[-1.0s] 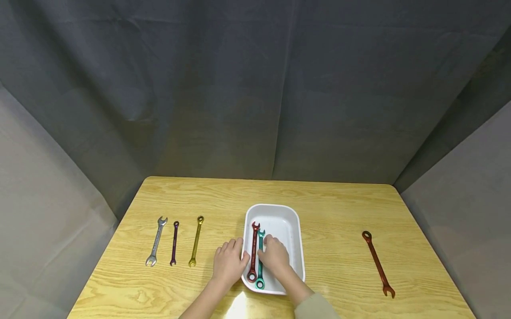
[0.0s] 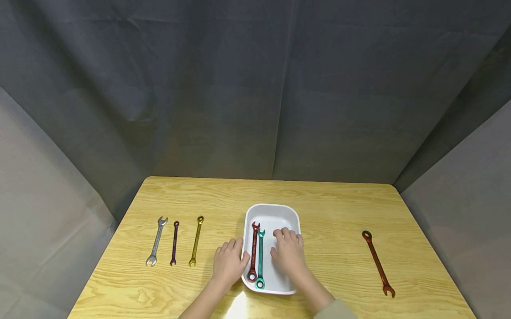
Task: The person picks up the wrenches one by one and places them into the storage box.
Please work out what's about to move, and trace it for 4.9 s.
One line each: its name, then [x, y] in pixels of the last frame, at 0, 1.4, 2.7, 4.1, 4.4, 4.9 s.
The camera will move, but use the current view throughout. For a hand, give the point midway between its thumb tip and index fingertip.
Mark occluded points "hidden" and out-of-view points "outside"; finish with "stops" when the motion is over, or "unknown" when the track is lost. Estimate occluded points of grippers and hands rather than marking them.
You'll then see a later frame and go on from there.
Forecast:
right hand: [280, 238] [322, 229] [356, 235] [377, 248] stops

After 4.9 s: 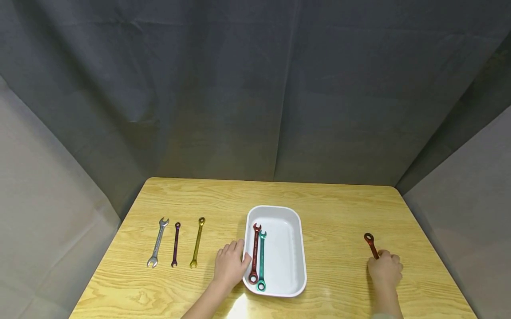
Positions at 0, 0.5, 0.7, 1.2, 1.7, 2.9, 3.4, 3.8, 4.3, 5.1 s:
long red-orange combination wrench: [379, 265] [379, 265] [379, 265] [379, 265] [379, 265] [368, 260] [364, 256] [359, 254] [351, 251] [333, 246]
right hand: [381, 252] [381, 252] [381, 252] [379, 257] [377, 259] [368, 253] [364, 249] [360, 247] [353, 243] [334, 239]

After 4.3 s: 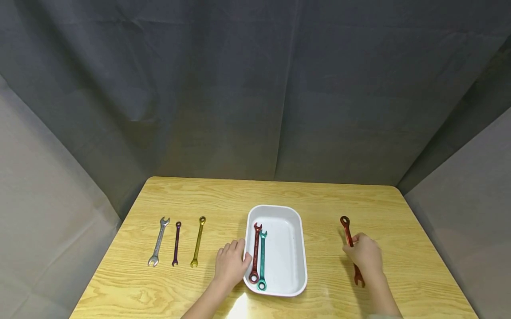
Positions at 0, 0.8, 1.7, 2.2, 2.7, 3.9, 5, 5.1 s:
long red-orange combination wrench: [352, 251] [334, 245] [314, 242] [306, 242] [299, 241] [284, 242] [275, 249] [274, 249]
right hand: [354, 243] [335, 239] [316, 236] [309, 235] [303, 235] [288, 237] [279, 244] [279, 244]

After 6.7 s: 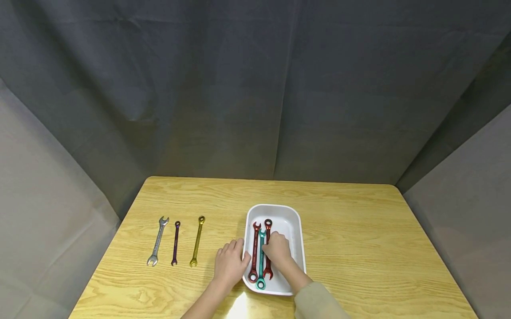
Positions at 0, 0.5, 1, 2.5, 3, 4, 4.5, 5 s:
left hand: [253, 243] [254, 243] [253, 243] [254, 243] [253, 243] [251, 239] [234, 234] [223, 233]
right hand: [274, 243] [275, 240] [282, 234] [307, 239] stops

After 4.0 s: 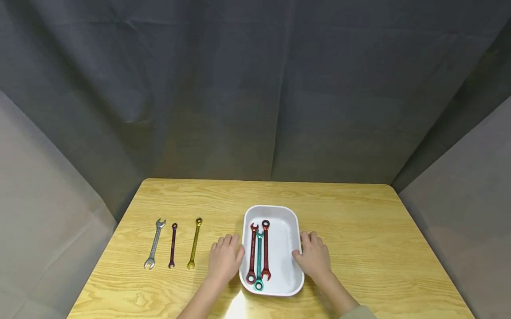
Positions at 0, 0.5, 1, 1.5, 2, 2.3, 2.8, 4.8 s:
left hand: [248, 240] [231, 236] [220, 235] [213, 236] [210, 235] stops

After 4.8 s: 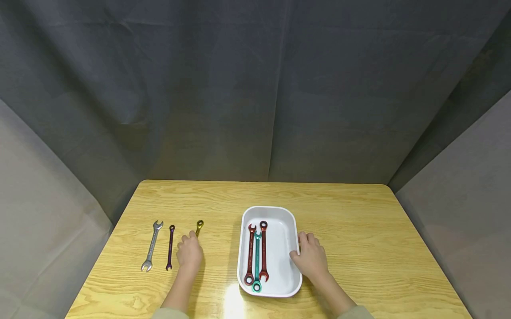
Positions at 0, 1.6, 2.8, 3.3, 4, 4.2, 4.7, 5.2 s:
gold combination wrench: [193, 245] [202, 247] [220, 236] [231, 237] [249, 242] [254, 245] [259, 252] [262, 257]
left hand: [204, 237] [211, 238] [229, 231] [240, 230] [256, 234] [262, 235] [268, 240] [270, 242]

